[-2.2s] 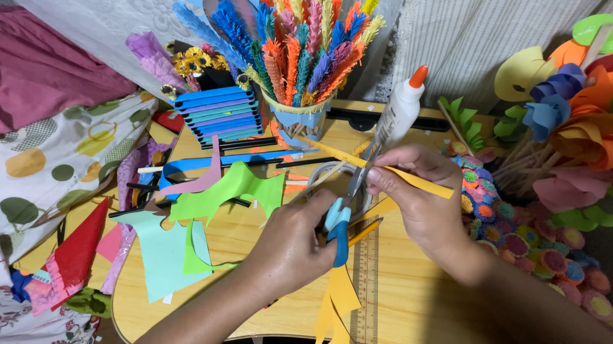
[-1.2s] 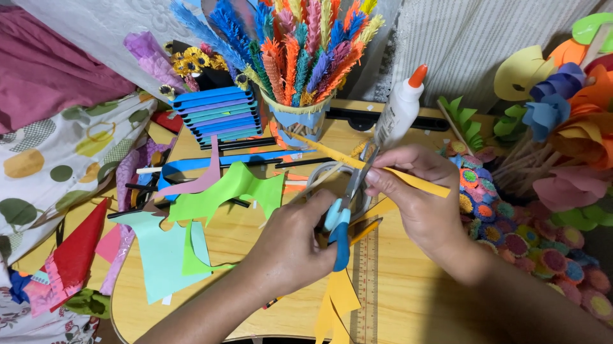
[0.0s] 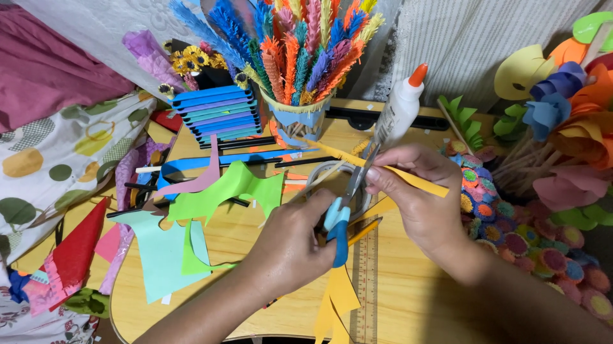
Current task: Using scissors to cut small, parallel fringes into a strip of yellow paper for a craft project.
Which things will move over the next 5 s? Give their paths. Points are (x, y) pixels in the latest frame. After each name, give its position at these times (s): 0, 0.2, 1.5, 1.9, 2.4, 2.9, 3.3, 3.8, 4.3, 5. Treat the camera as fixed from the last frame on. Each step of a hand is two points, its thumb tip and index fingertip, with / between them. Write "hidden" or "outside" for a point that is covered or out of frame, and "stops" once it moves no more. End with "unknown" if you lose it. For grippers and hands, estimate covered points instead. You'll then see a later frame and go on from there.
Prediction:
left hand: (333, 234)/(330, 225) (337, 241)/(336, 228) (333, 238)/(336, 222) (334, 237)/(333, 225) (337, 239)/(337, 222) (339, 240)/(340, 227) stops

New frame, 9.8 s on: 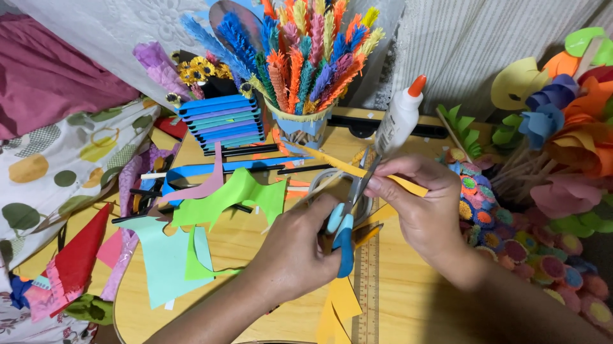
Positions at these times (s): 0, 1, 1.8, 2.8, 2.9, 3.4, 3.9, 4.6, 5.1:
left hand: (339, 244)/(343, 224) (342, 243)/(346, 221) (340, 242)/(344, 223) (361, 242)/(348, 231) (355, 246)/(347, 234) (352, 245)/(346, 230) (346, 245)/(344, 229) (347, 242)/(348, 225) (340, 243)/(341, 230)

